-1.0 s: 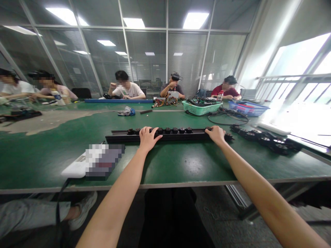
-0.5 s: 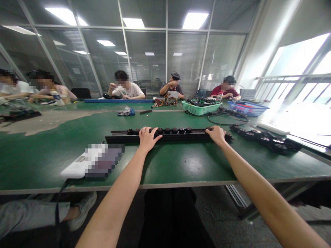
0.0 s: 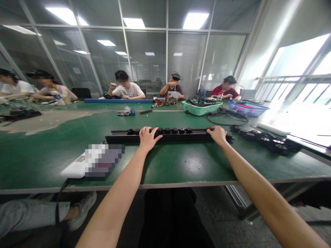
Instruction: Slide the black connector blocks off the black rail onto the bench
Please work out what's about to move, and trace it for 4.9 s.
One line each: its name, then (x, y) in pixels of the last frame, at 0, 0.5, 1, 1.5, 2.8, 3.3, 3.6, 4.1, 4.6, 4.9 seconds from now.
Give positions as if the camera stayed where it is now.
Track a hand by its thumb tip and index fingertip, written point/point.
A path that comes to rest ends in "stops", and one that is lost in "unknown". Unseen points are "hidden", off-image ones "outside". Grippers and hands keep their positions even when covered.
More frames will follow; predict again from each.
black connector block: (213, 130) (213, 129) (214, 129) (216, 129) (219, 129) (220, 130) (220, 130) (221, 130) (222, 129) (219, 132)
right hand: (208, 130)/(210, 132) (209, 130)/(211, 132) (210, 130)/(212, 132) (211, 130)/(213, 132) (215, 130)/(216, 132) (216, 130)/(218, 132) (216, 130)/(218, 132) (216, 130)/(218, 132) (218, 129)/(219, 131) (218, 130)/(224, 132)

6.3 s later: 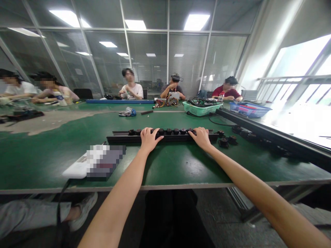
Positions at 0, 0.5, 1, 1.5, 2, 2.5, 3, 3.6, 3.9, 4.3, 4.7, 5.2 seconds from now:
black connector block: (191, 131) (192, 131) (192, 131) (193, 132) (194, 132) (195, 131) (196, 131) (197, 131) (198, 131) stops
right hand: (190, 131)/(192, 134) (191, 131)/(193, 134) (192, 131)/(193, 134) (192, 131)/(193, 134) (193, 131)/(194, 134) (194, 131)/(196, 135) (194, 131)/(196, 134) (196, 131)/(197, 133) (196, 131)/(198, 134) stops

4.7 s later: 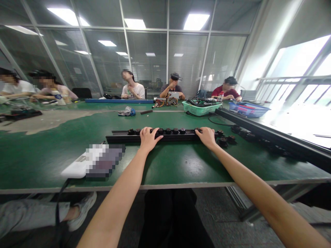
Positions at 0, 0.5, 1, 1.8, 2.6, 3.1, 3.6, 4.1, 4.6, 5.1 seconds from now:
black connector block: (199, 130) (199, 130) (199, 130) (201, 131) (203, 131) (204, 131) (206, 131) (207, 131) (208, 130) (210, 130)
right hand: (197, 130)/(199, 133) (197, 130)/(199, 133) (198, 130)/(200, 133) (199, 130)/(201, 133) (201, 130)/(203, 133) (202, 130)/(204, 133) (204, 130)/(206, 134) (205, 130)/(207, 133) stops

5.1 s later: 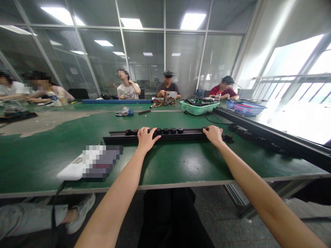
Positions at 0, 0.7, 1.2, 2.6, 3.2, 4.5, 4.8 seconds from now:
black connector block: (207, 130) (208, 130) (209, 129) (210, 130) (212, 130) (214, 130) (215, 130)
right hand: (205, 129)/(206, 133) (206, 129)/(208, 132) (206, 129)/(209, 132) (209, 129)/(211, 132) (210, 129)/(212, 132) (212, 129)/(214, 132) (213, 129)/(216, 132)

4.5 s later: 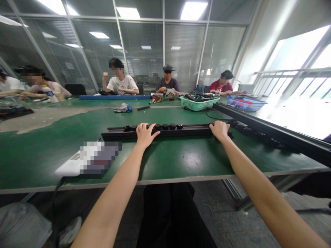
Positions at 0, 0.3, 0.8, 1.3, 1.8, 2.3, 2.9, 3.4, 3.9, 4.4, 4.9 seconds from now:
black connector block: (179, 127) (179, 127) (179, 127) (179, 127) (179, 127) (180, 127) (184, 127) (185, 127) stops
right hand: (212, 125)/(214, 128) (213, 125)/(216, 128) (215, 125)/(217, 128) (224, 127)/(224, 127) (183, 130)/(178, 124) (181, 131)/(177, 126) (187, 129)/(181, 125) stops

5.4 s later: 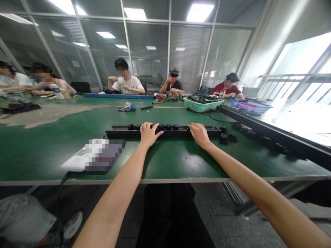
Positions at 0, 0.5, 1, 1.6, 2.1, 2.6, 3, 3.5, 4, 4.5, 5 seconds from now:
black connector block: (191, 127) (191, 127) (192, 127) (193, 127) (193, 127) (194, 127) (195, 127) (195, 127) (196, 127) (198, 127) (199, 128)
right hand: (191, 128)/(186, 127) (191, 128)/(187, 127) (191, 128)/(188, 127) (193, 127)/(188, 127) (192, 127)/(189, 128) (192, 127)/(189, 128) (195, 127)/(191, 128) (195, 127)/(191, 128) (196, 127)/(192, 128) stops

